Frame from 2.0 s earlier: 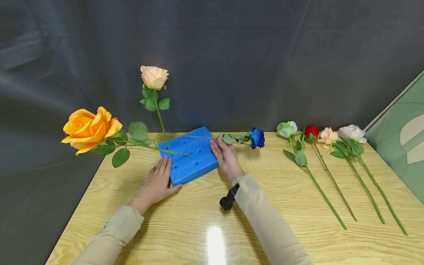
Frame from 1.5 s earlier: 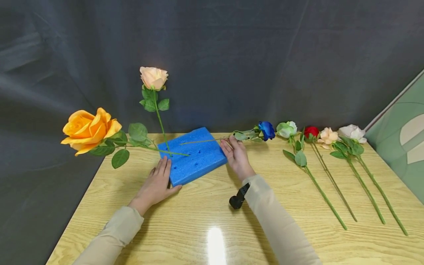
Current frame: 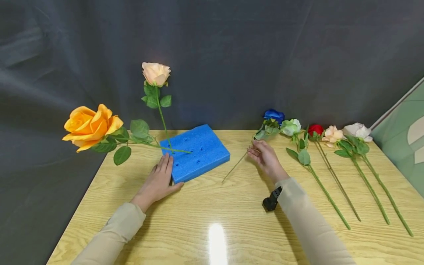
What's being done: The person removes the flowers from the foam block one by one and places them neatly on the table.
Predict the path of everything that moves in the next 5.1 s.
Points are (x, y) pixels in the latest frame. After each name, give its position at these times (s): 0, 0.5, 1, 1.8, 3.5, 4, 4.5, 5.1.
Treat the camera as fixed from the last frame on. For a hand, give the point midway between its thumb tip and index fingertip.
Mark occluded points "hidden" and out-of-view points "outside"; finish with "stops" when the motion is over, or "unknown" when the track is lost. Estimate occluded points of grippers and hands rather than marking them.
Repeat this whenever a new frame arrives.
blue rose: (262, 134) (266, 136) (270, 137) (270, 140) (273, 144) (270, 145) (271, 145) (277, 146)
right hand: (258, 142) (263, 146) (270, 151) (279, 156) (292, 161) (292, 161) (291, 160) (293, 155)

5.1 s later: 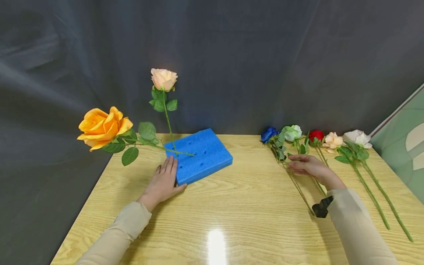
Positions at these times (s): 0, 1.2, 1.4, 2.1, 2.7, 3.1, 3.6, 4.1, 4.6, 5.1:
large orange rose: (127, 140) (127, 140) (127, 140) (127, 140) (127, 140) (127, 140) (146, 151) (207, 107) (248, 107) (256, 112)
left hand: (186, 172) (198, 176) (198, 176) (193, 169) unknown
right hand: (294, 160) (269, 141) (257, 143) (220, 149) (204, 153) (201, 155) (196, 157) (204, 148) (213, 144) (219, 139)

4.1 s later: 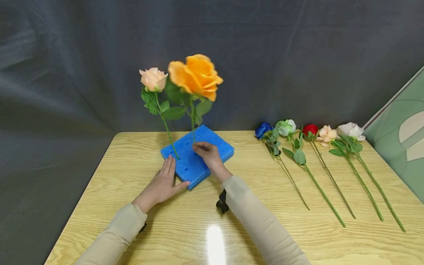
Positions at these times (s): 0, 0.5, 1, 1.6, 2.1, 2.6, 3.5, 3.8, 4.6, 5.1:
large orange rose: (192, 104) (235, 103) (242, 107) (243, 107) (241, 106) (238, 104) (263, 93) (265, 95) (268, 106) (265, 115)
right hand: (198, 146) (206, 142) (212, 137) (216, 134) (215, 135) (214, 134) (234, 124) (239, 129) (252, 141) (257, 152)

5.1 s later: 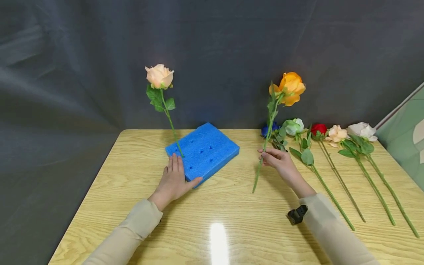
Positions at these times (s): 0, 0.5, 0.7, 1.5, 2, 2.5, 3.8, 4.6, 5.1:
large orange rose: (273, 115) (270, 124) (270, 127) (264, 141) (261, 145) (258, 148) (255, 152) stops
right hand: (264, 152) (270, 163) (273, 165) (272, 172) (270, 173) (268, 176) stops

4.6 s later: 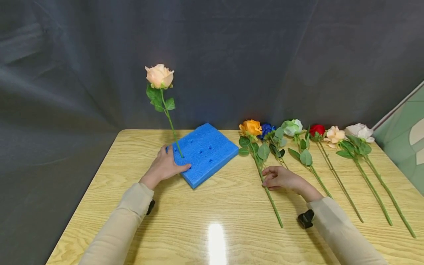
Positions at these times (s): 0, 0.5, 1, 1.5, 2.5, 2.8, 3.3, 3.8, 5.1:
pale peach rose: (164, 102) (164, 102) (164, 102) (164, 102) (164, 102) (164, 102) (164, 102) (164, 102) (148, 125)
blue foam block: (203, 154) (199, 153) (196, 153) (192, 153) (186, 148) (186, 147) (190, 149) stops
left hand: (185, 154) (183, 154) (180, 156) (176, 161) (172, 164) (172, 164) (177, 167) stops
right hand: (266, 180) (266, 180) (265, 172) (253, 165) (226, 154) (220, 148) (209, 147) (199, 153) (183, 159)

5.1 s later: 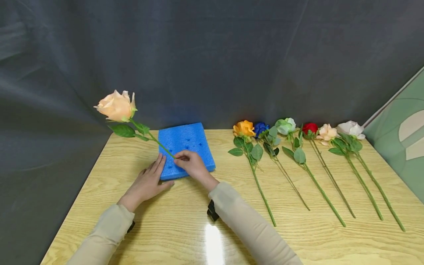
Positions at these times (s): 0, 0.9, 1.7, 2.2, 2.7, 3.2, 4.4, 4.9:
pale peach rose: (138, 127) (199, 109) (211, 114) (211, 115) (227, 114) (227, 113) (216, 125) (221, 134)
right hand: (178, 160) (189, 152) (195, 149) (198, 149) (207, 144) (213, 148) (231, 162) (234, 165)

